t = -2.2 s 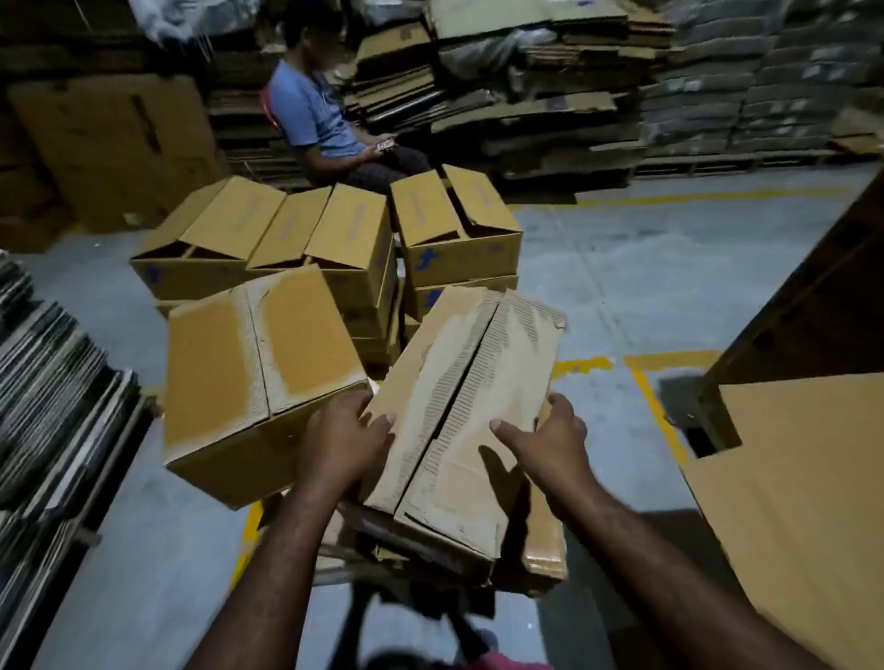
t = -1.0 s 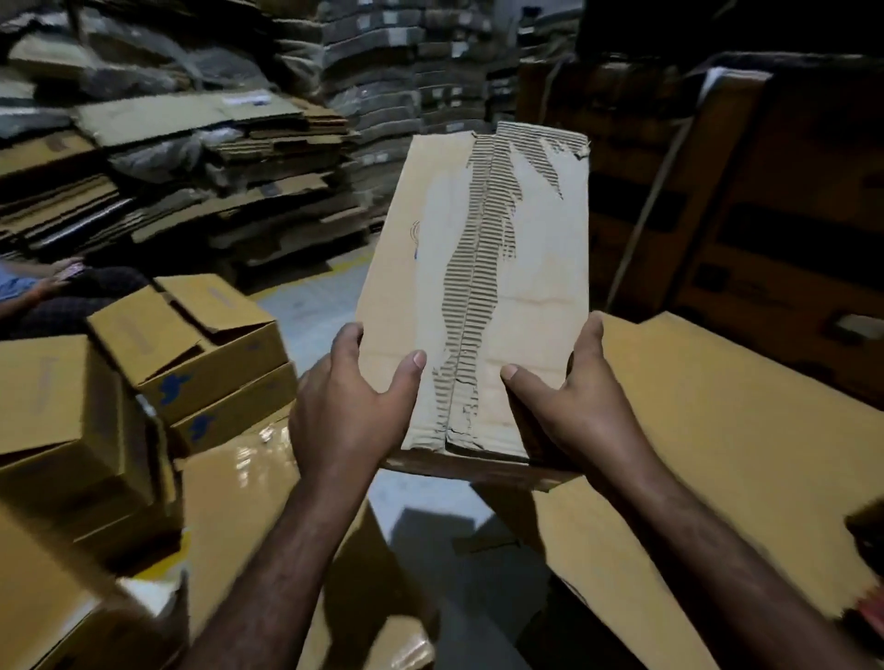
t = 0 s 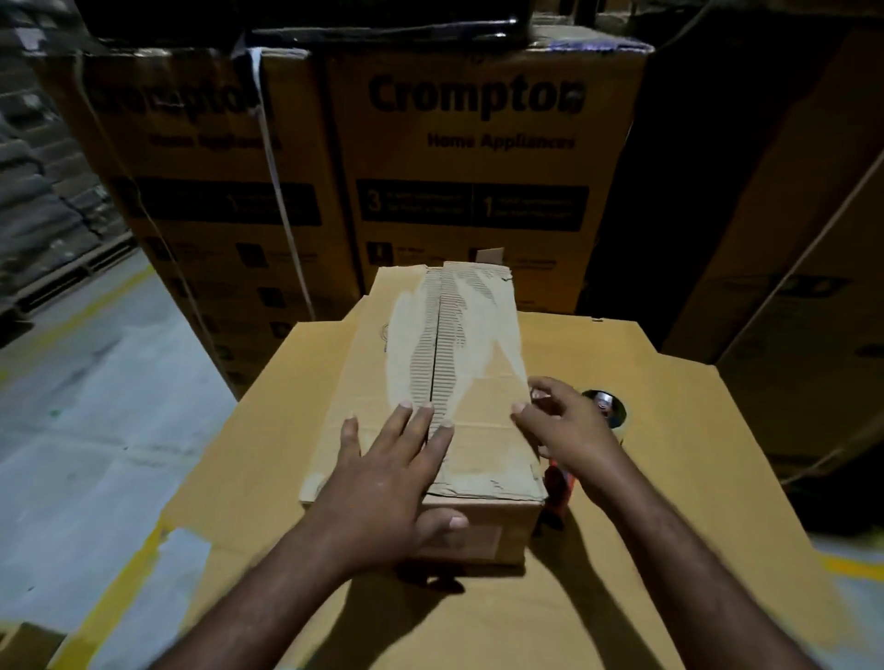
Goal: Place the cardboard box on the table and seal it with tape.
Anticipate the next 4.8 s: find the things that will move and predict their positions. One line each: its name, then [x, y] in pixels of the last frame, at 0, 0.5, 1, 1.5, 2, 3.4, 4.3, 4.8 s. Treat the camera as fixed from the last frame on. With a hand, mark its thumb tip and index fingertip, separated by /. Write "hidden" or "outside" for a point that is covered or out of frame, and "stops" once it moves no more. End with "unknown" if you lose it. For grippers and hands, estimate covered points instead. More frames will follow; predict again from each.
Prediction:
cardboard box with torn top: [434, 401] [423, 382] [437, 390] [433, 388] [461, 375] stops
red and black tape dispenser: [587, 435] [582, 425] [596, 309] [554, 342] [543, 357] [513, 301] [507, 288] [486, 301]
left hand: [464, 508]/[447, 418] [445, 537]/[460, 417] [485, 555]/[466, 497] [456, 335]/[460, 322] [479, 297]/[459, 264] [448, 230]/[455, 279] [443, 265]/[448, 272] [437, 274]/[443, 275]
right hand: [516, 404]/[522, 384] [542, 455]/[549, 466] [535, 337]/[561, 328] [504, 366]/[528, 352] [502, 378]/[523, 362] [475, 324]/[507, 309] [468, 325]/[507, 299] [465, 332]/[488, 296]

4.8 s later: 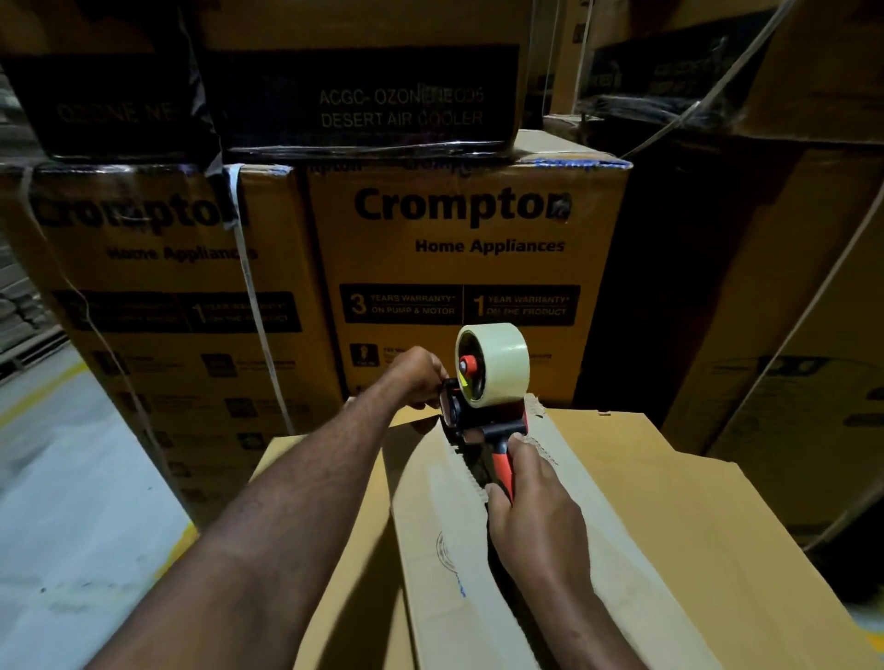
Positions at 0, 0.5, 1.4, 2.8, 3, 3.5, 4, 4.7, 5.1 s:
cardboard box with torn top: [518, 553] [518, 553] [518, 553] [518, 553] [518, 553] [534, 626] [532, 616] [524, 589] [523, 579]
red and black tape dispenser: [489, 407] [498, 405] [489, 407] [501, 438] [517, 468] [517, 476] [514, 463] [527, 436] [554, 473]
left hand: [439, 389]/[446, 390] [443, 402]/[455, 405] [446, 405]/[456, 415] [448, 412]/[453, 421] [472, 416]/[444, 444] [463, 491]/[454, 446] outside/[532, 658] outside/[522, 517] [580, 665]/[500, 489]
right hand: [491, 475]/[511, 428] [497, 480]/[521, 433] [497, 459]/[514, 432] [515, 500]/[529, 468] [534, 544]/[546, 510] [532, 547]/[546, 508] [529, 529]/[543, 514] [547, 491]/[559, 468] [577, 541]/[582, 505]

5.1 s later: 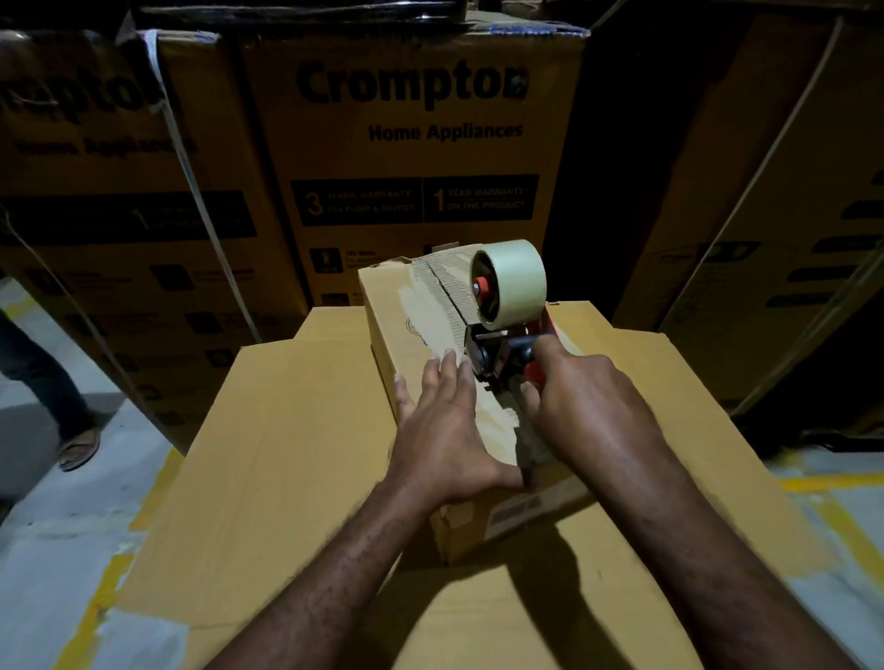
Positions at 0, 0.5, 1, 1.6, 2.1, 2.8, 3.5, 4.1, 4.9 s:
cardboard box with torn top: [481, 387] [487, 382] [476, 367] [477, 364] [477, 366] [475, 363] [481, 360] [481, 359] [484, 346]
red and black tape dispenser: [508, 321] [523, 319] [553, 337] [556, 351] [571, 372] [592, 403] [614, 433] [607, 458] [579, 437]
left hand: [532, 473]/[463, 349] [546, 445]/[476, 353] [553, 429]/[489, 328] [547, 430]/[496, 327] [546, 448]/[522, 345] [531, 442]/[549, 404] [523, 448]/[566, 391] [514, 445]/[561, 428] [530, 434]/[558, 430]
right hand: [529, 373]/[533, 345] [537, 378]/[548, 349] [573, 395]/[582, 356] [583, 415]/[591, 373] [597, 442]/[609, 399] [618, 487]/[638, 429] [632, 523]/[653, 456] [629, 579]/[645, 513] [602, 543]/[617, 470]

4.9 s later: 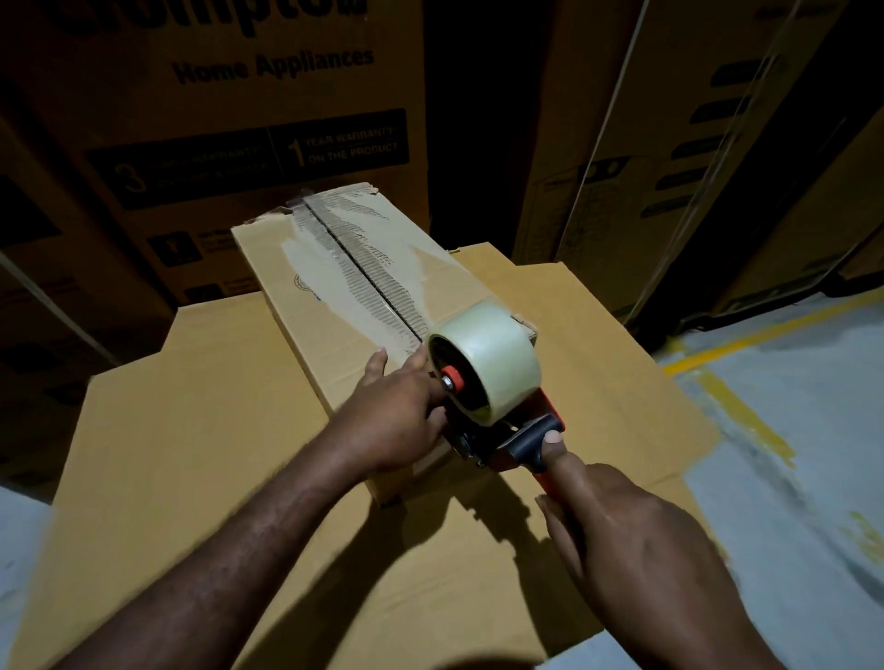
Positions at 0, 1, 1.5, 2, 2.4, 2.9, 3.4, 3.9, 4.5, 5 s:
cardboard box with torn top: [376, 321] [382, 326] [381, 320] [421, 331] [517, 366] [527, 341] stops
red and black tape dispenser: [492, 401] [514, 420] [578, 423] [661, 358] [588, 334] [526, 320] [486, 297] [475, 321] [480, 224] [461, 266]
left hand: [446, 403]/[474, 390] [461, 406]/[461, 357] [478, 381]/[461, 383] [489, 413]/[490, 357] [393, 408]/[437, 374] [404, 272]/[454, 343] [412, 312]/[422, 321] [306, 288]/[310, 315] [407, 279]/[434, 329] [365, 326]/[376, 324]
right hand: [531, 505]/[534, 425] [526, 504]/[536, 459] [624, 491]/[624, 455] [719, 434]/[707, 386] [631, 401]/[629, 359] [574, 401]/[572, 337] [546, 413]/[548, 333] [523, 410]/[527, 343] [534, 357]/[549, 264] [521, 380]/[525, 296]

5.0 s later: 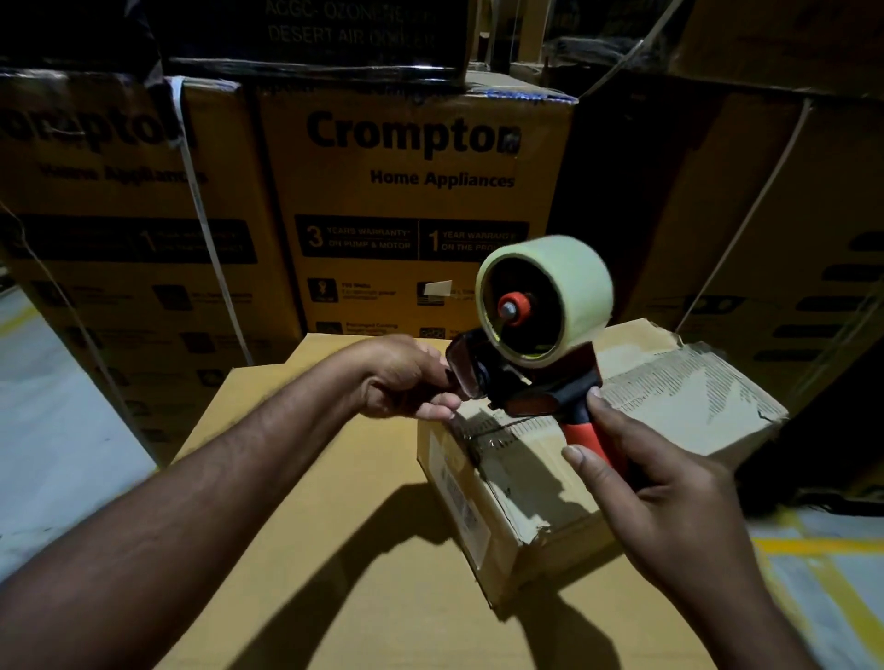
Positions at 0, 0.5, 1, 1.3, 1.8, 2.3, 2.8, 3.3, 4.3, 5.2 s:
cardboard box with torn top: [594, 445] [594, 445] [594, 445] [594, 445] [594, 445] [594, 445] [585, 448] [575, 453] [595, 468] [606, 481]
red and black tape dispenser: [541, 356] [511, 389] [498, 386] [498, 394] [489, 397] [481, 386] [525, 441] [514, 442] [579, 531] [624, 608]
left hand: [451, 385]/[460, 387] [434, 354]/[433, 361] [432, 351]/[425, 356] [432, 365]/[424, 373] [411, 405]/[413, 414] [462, 392]/[465, 394] [464, 374]/[457, 381] [493, 426]/[519, 397] [533, 485]/[535, 431] [536, 495]/[525, 445]
right hand: [571, 465]/[591, 394] [542, 484]/[551, 422] [520, 472]/[539, 419] [513, 485]/[533, 433] [504, 484]/[523, 435] [504, 465]/[519, 402] [551, 525]/[570, 443] [544, 526]/[561, 464] [611, 640]/[618, 594] outside/[667, 652]

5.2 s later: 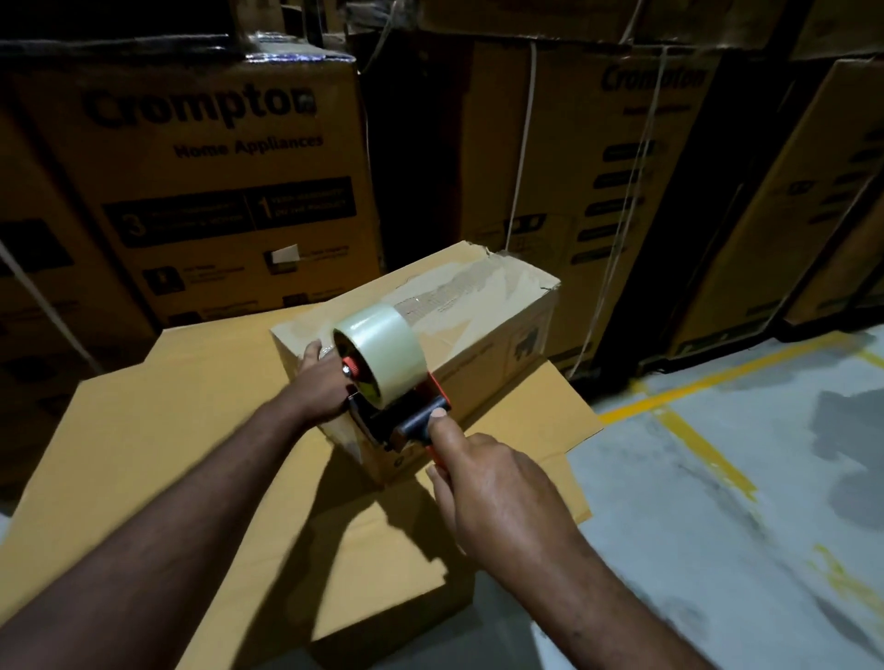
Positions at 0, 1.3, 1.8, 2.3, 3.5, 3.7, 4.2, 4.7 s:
cardboard box with torn top: [421, 348] [436, 354] [435, 349] [440, 347] [409, 341] [405, 346] [370, 347] [350, 340]
red and black tape dispenser: [392, 387] [429, 416] [425, 419] [441, 419] [432, 410] [467, 374] [356, 320] [346, 302]
left hand: [368, 371]/[359, 342] [387, 404]/[399, 362] [385, 408]/[401, 379] [407, 417]/[413, 378] [373, 390]/[382, 362] [386, 403]/[381, 373] [269, 359]/[254, 334] [235, 322]/[237, 313]
right hand: [424, 453]/[423, 404] [459, 492]/[463, 444] [461, 522]/[466, 457] [462, 503]/[470, 445] [455, 461]/[459, 428] [499, 410]/[498, 388] [371, 365]/[379, 339] [356, 335]/[370, 317]

